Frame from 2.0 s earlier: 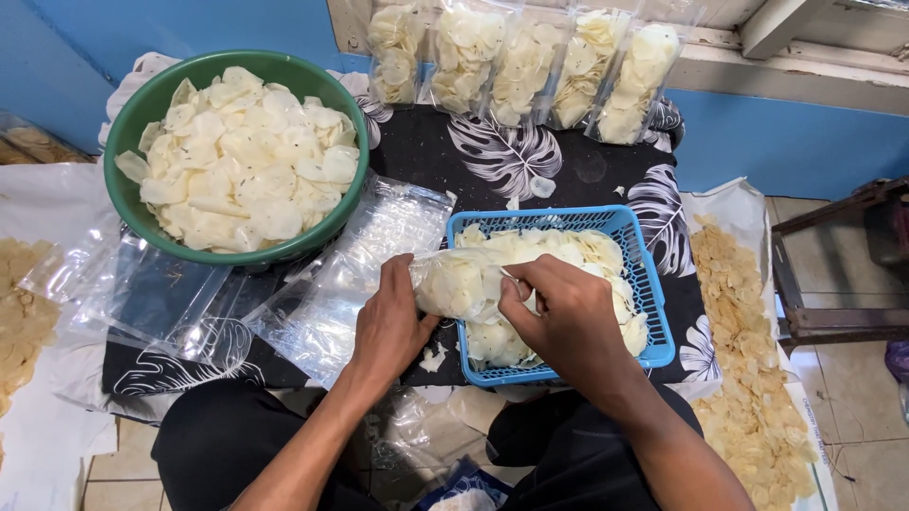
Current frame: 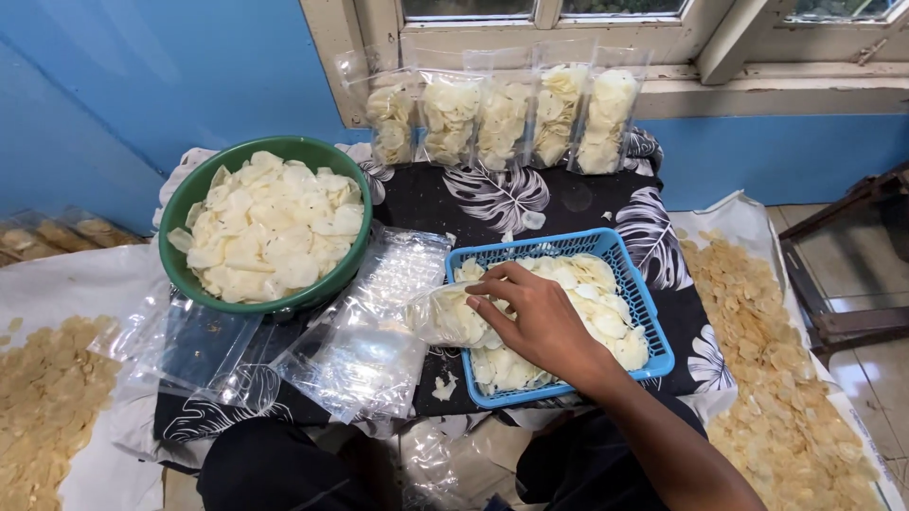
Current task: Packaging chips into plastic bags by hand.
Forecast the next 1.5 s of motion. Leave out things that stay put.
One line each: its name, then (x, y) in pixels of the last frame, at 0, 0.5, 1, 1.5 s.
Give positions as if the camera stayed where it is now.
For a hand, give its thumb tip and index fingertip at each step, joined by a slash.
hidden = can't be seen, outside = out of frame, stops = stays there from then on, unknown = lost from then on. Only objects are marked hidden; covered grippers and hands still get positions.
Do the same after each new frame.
clear plastic bag partly filled with chips: (454, 315) (447, 314) (440, 311) (436, 312)
left hand: outside/(466, 486) (465, 381)/(421, 269) (445, 342)/(408, 281) (445, 344)/(406, 292)
right hand: (475, 301)/(470, 296) (459, 320)/(460, 312) (533, 247)/(514, 246) (505, 292)/(508, 284)

